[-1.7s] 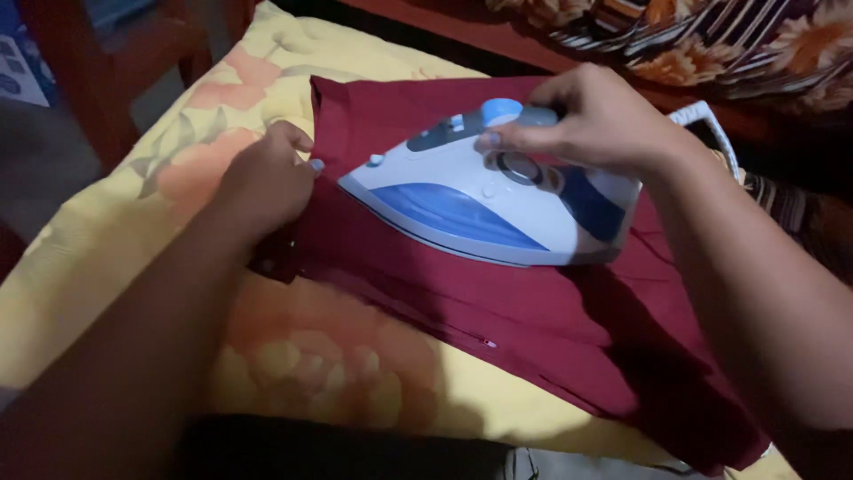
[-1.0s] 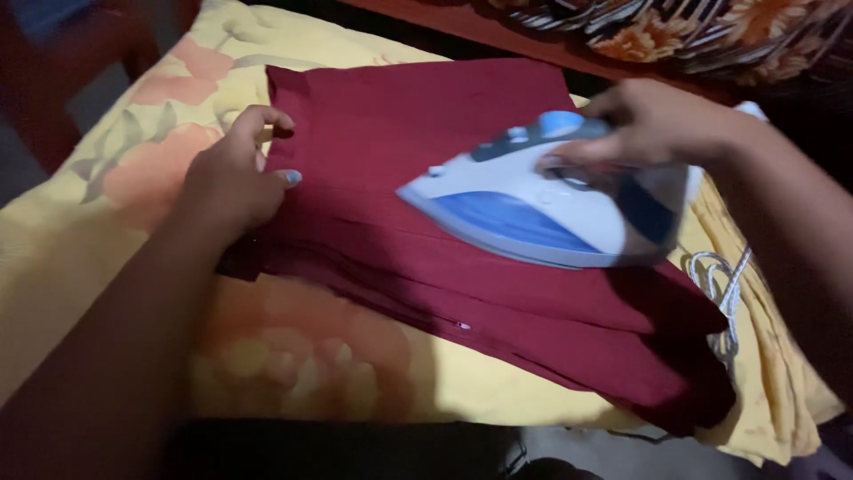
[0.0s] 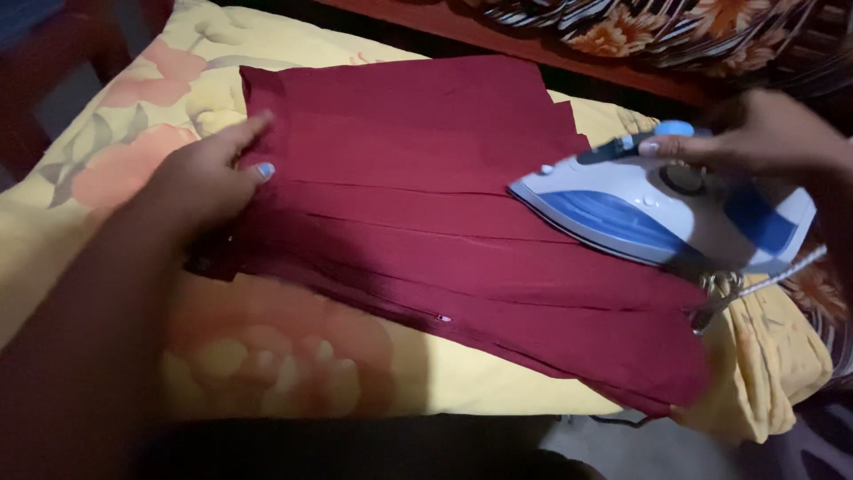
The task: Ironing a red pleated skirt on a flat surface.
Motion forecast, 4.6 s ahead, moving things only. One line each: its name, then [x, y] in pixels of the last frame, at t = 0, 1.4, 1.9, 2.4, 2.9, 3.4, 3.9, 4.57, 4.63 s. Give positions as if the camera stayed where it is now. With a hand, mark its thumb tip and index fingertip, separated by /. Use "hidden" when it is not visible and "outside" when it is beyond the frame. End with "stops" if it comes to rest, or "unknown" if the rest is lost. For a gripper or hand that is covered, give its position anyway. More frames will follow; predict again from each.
white and blue steam iron: [664, 204] [477, 235] [517, 244] [582, 257] [619, 264] [638, 271] [660, 195] [479, 197] [475, 197]
left hand: [268, 172]/[262, 117] [246, 185]/[232, 126] [255, 180]/[280, 157] [311, 209]/[291, 158] [312, 218]/[288, 161] [313, 220]/[289, 163] [276, 196]/[242, 114] [247, 209]/[214, 111] [249, 209]/[217, 114]
right hand: [660, 155]/[707, 160] [465, 190]/[511, 180] [512, 211]/[551, 187] [579, 233]/[639, 196] [621, 254]/[680, 196] [652, 265]/[721, 235] [675, 166]/[705, 123] [465, 173]/[523, 148] [461, 173]/[515, 147]

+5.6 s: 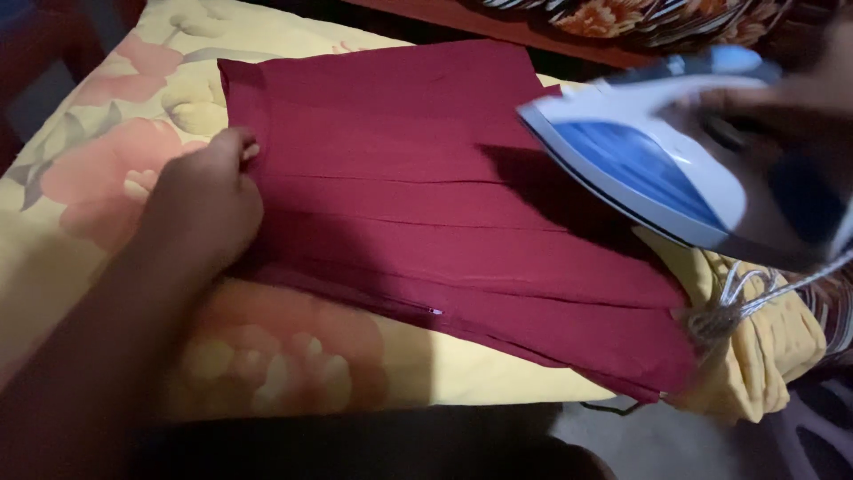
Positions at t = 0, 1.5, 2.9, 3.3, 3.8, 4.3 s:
white and blue steam iron: hidden [348, 98] [403, 129] [386, 128] [412, 120] [384, 110]
left hand: [241, 172]/[251, 138] [231, 176]/[212, 159] [231, 173]/[214, 142] [235, 174]/[217, 135] [235, 138]/[218, 84] [234, 119]/[230, 77]

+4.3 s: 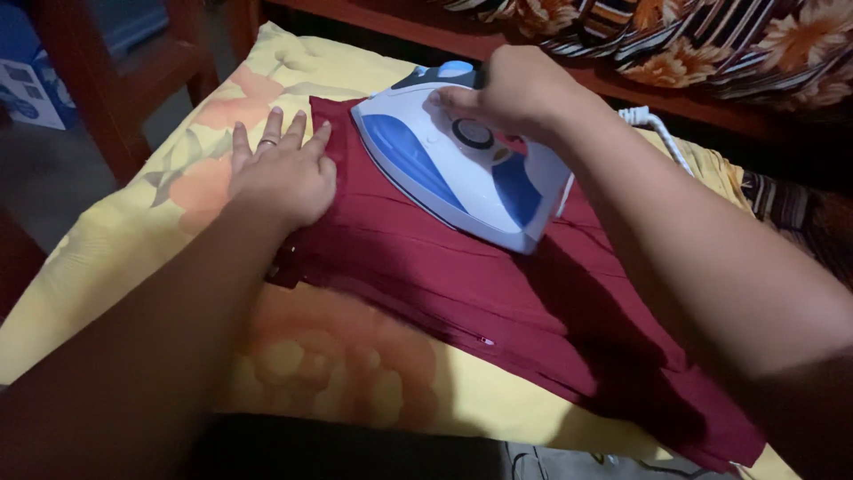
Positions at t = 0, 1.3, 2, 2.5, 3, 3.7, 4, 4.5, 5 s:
white and blue steam iron: [461, 157] [557, 139] [597, 144] [656, 147] [658, 150] [448, 108] [432, 111] [483, 115] [478, 63]
red pleated skirt: [504, 260] [504, 260] [504, 260] [506, 244] [480, 257] [456, 272] [440, 268] [446, 267] [456, 277]
left hand: [322, 159]/[321, 121] [342, 148]/[326, 108] [345, 148]/[320, 117] [338, 167]/[309, 183] [289, 181]/[257, 181] [264, 135]/[247, 103] [251, 145]/[232, 112] [258, 155]/[254, 116] [328, 157]/[318, 138]
right hand: [441, 102]/[502, 114] [549, 87]/[606, 86] [580, 99]/[618, 107] [657, 91]/[698, 76] [659, 87]/[673, 67] [417, 56]/[450, 22] [406, 69]/[445, 19] [457, 77]/[498, 24] [469, 1]/outside

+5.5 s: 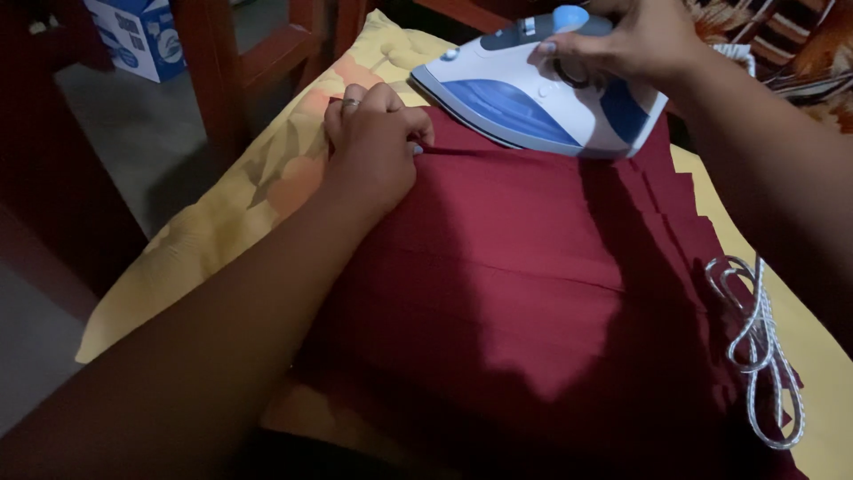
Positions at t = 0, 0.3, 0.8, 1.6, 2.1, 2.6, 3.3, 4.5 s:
white and blue steam iron: [549, 91] [538, 96] [537, 112] [524, 110] [510, 106] [566, 111] [615, 123] hidden
red pleated skirt: [526, 287] [524, 288] [522, 284] [524, 281] [516, 277] [515, 271] [520, 277] [512, 279]
left hand: [410, 146]/[427, 151] [408, 141]/[422, 145] [365, 143]/[371, 109] [356, 116]/[332, 84] [343, 131]/[354, 99] [331, 125]/[356, 104] [339, 132]/[365, 113] [470, 182]/[454, 159]
right hand: [554, 48]/[575, 15] [546, 54]/[558, 30] [528, 84]/[560, 54] [508, 80]/[556, 29] [493, 79]/[538, 20] [551, 88]/[589, 58] [615, 99]/[663, 81] unknown

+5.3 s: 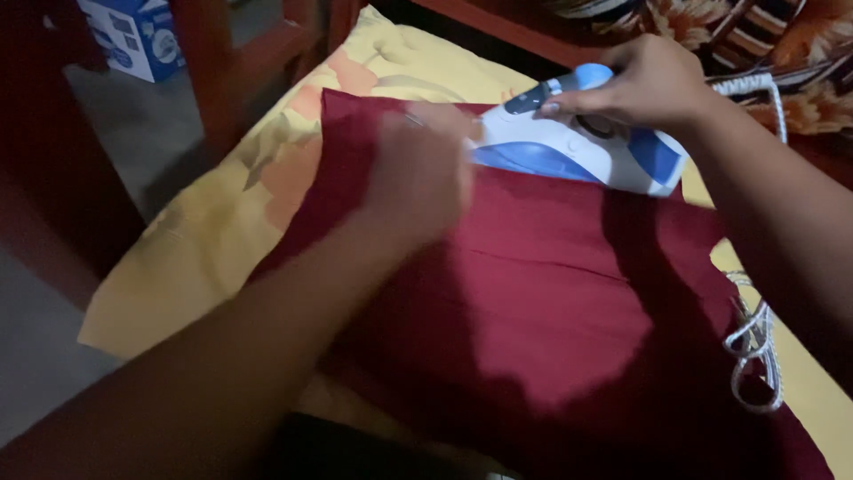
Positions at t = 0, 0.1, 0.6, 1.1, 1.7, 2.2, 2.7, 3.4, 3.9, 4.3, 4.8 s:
white and blue steam iron: [576, 140] [558, 142] [563, 138] [594, 144] [623, 145] [605, 138] [642, 154] [662, 151] [611, 138] [667, 157] [677, 161]
left hand: [455, 157]/[472, 146] [401, 133]/[416, 112] [352, 141]/[367, 108] [349, 154]/[358, 118] [346, 150]/[359, 116] [347, 151]/[360, 117] [349, 139]/[360, 110] [365, 149]/[353, 126] [361, 148]/[354, 121] [362, 150]/[353, 123] [371, 158]/[354, 124]
right hand: [561, 112]/[613, 92] [546, 115]/[592, 70] [554, 113]/[607, 79] [583, 124]/[622, 94] [609, 123]/[659, 112] [586, 120]/[633, 84] [624, 127]/[675, 93] [656, 124]/[710, 126] [597, 117]/[643, 101] [646, 126]/[699, 101] [664, 126]/[730, 136]

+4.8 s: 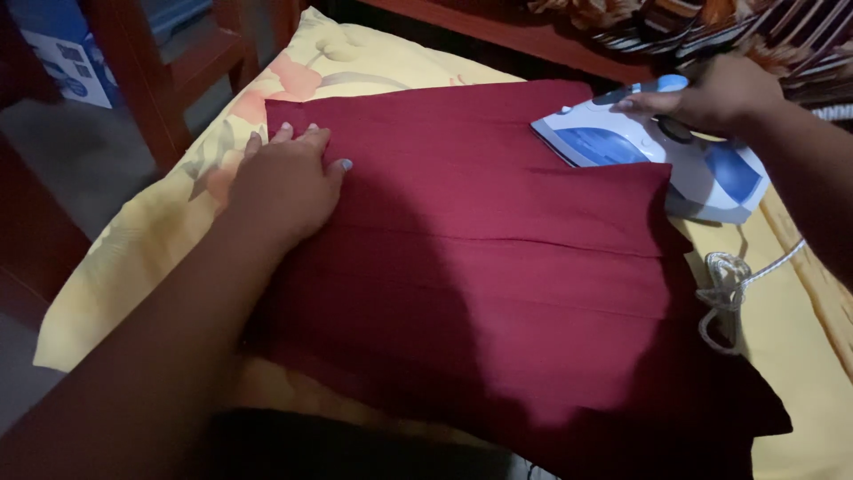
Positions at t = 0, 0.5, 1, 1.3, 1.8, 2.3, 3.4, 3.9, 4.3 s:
white and blue steam iron: [656, 144] [675, 105] [606, 155] [517, 167] [444, 167] [433, 163] [430, 158] [434, 159] [419, 141]
left hand: [344, 164]/[324, 131] [370, 178]/[341, 154] [330, 170]/[310, 123] [315, 172]/[285, 142] [300, 188]/[290, 167] [310, 192]/[282, 145] [312, 184]/[289, 141] [309, 184]/[287, 144] [295, 176]/[270, 157]
right hand: [640, 110]/[705, 115] [659, 49]/[672, 40] [592, 113]/[627, 46] [506, 117]/[543, 53] [441, 121]/[475, 90] [419, 105]/[466, 103] [415, 99]/[465, 96] [414, 103]/[458, 85] [399, 86]/[450, 81]

